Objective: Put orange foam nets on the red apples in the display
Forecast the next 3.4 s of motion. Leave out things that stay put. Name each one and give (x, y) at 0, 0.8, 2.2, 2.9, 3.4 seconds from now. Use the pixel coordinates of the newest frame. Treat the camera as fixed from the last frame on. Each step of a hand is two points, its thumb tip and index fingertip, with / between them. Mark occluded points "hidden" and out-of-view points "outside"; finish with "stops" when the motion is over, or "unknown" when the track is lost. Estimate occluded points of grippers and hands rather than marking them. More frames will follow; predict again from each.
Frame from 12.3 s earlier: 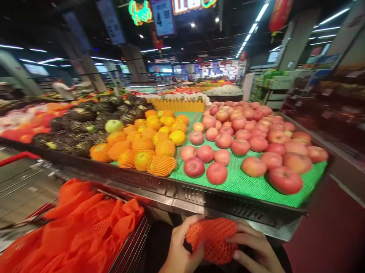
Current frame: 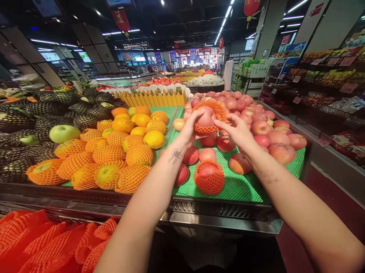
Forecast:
orange foam net: (211, 118) hidden (173, 138) stops
red apple: (206, 118) hidden (172, 135) stops
right hand: (214, 120)/(219, 116) (208, 133)/(217, 124) (208, 140)/(210, 138) stops

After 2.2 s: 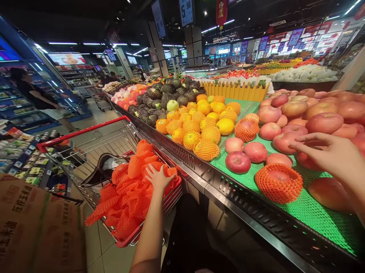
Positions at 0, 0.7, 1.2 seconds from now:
left hand: (175, 175)/(164, 166) (150, 166)/(141, 168) unknown

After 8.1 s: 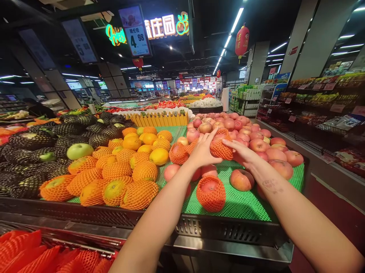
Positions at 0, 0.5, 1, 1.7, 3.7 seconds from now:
orange foam net: (221, 146) (226, 148) (229, 149) (231, 161) (231, 161)
red apple: (221, 146) (225, 148) (228, 149) (229, 158) (229, 158)
orange foam net: hidden (212, 135) (202, 146) (208, 141) hidden
left hand: (221, 160)/(220, 131) (217, 148)/(208, 124) (202, 153)/(200, 140) (198, 142)/(202, 141) (217, 154)/(215, 145)
right hand: (219, 140)/(216, 142) (233, 132)/(236, 130) (226, 160)/(230, 141) (223, 144)/(224, 132) unknown

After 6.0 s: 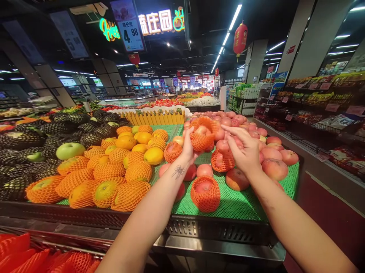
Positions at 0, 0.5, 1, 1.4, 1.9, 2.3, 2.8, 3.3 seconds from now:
red apple: hidden (212, 139) (218, 144) (215, 141) (222, 138) (220, 139) (220, 136) (216, 142)
right hand: (224, 138)/(218, 130) (227, 130)/(224, 132) (221, 137)/(226, 136) (207, 157)/(216, 131) (214, 148)/(226, 130) (213, 150)/(227, 128) (213, 150)/(226, 128) (222, 132)/(213, 134)

